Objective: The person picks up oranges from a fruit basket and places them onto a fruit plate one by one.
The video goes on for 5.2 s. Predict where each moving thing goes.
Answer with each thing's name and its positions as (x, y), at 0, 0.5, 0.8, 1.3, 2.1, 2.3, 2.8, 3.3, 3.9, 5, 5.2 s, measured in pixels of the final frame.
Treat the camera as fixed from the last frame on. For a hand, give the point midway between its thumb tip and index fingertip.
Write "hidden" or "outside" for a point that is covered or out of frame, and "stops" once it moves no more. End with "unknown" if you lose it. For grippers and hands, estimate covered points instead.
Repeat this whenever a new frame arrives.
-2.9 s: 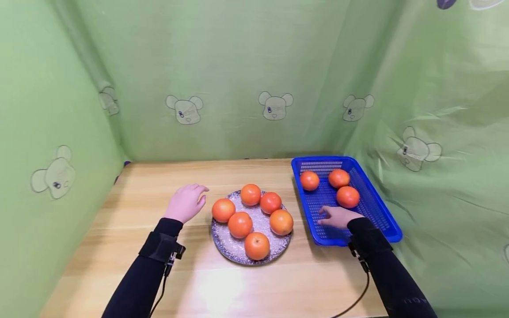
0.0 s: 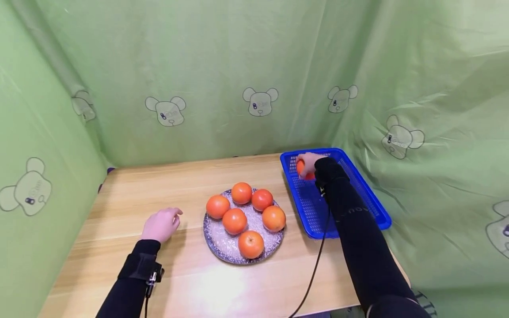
reddish orange: (305, 169) (284, 156) (270, 180) (267, 230) (262, 236) stops
orange with a yellowish patch: (337, 188) (337, 188) (337, 188) (337, 188) (337, 188) (337, 188) (337, 188) (337, 188) hidden hidden (326, 178)
light-colored orange: (251, 245) (251, 245) (251, 245) (249, 244) (238, 246) (233, 247) stops
right hand: (299, 168) (280, 158) (266, 185) (262, 233) (257, 242) (255, 242) (255, 242) (259, 239) (316, 177) (328, 194) (319, 178)

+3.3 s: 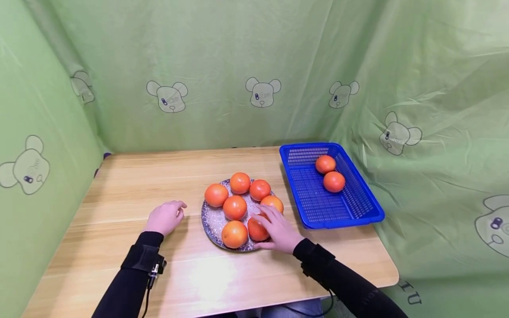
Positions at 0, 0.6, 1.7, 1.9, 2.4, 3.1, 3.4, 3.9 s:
orange with a yellowish patch: (334, 182) hidden hidden (324, 172) (284, 171) (238, 209) (227, 205) (198, 197)
left hand: (187, 207) (190, 208) (182, 210) (185, 207) (207, 194) (249, 203) (238, 200) (209, 193)
right hand: (257, 229) (315, 170) (325, 188) (317, 172) (277, 172) (234, 215) (235, 215) (295, 195)

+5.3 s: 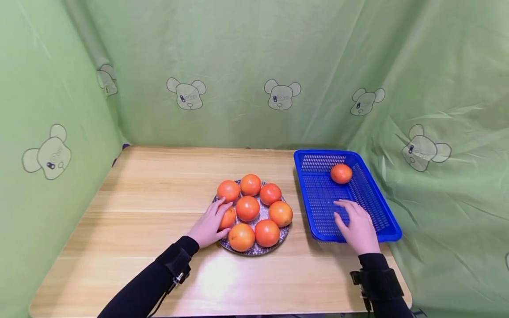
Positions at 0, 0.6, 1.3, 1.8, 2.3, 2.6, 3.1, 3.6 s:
round orange: (341, 173) (341, 173) (341, 173) (341, 173) (341, 173) (340, 176) (338, 187) hidden
left hand: (233, 215) (206, 197) (186, 194) (189, 195) (171, 203) (168, 208) (179, 204) unknown
right hand: (337, 208) (333, 209) (333, 210) (357, 160) (338, 164) (335, 174) (335, 192) unknown

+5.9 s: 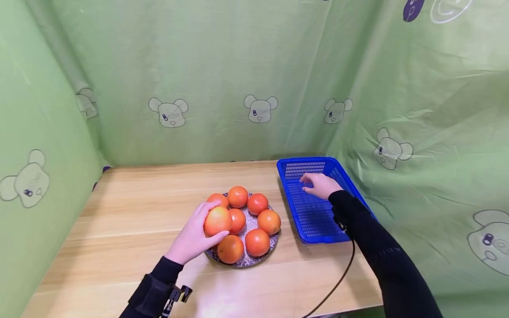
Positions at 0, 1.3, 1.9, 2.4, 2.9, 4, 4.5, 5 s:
round orange: (217, 223) (250, 206) (252, 216) stops
left hand: (227, 217) (261, 206) (262, 217) (202, 169) (170, 199) (177, 210) (177, 212) unknown
right hand: (303, 186) (305, 202) (303, 203) (302, 202) (304, 202) (326, 199) (314, 240) unknown

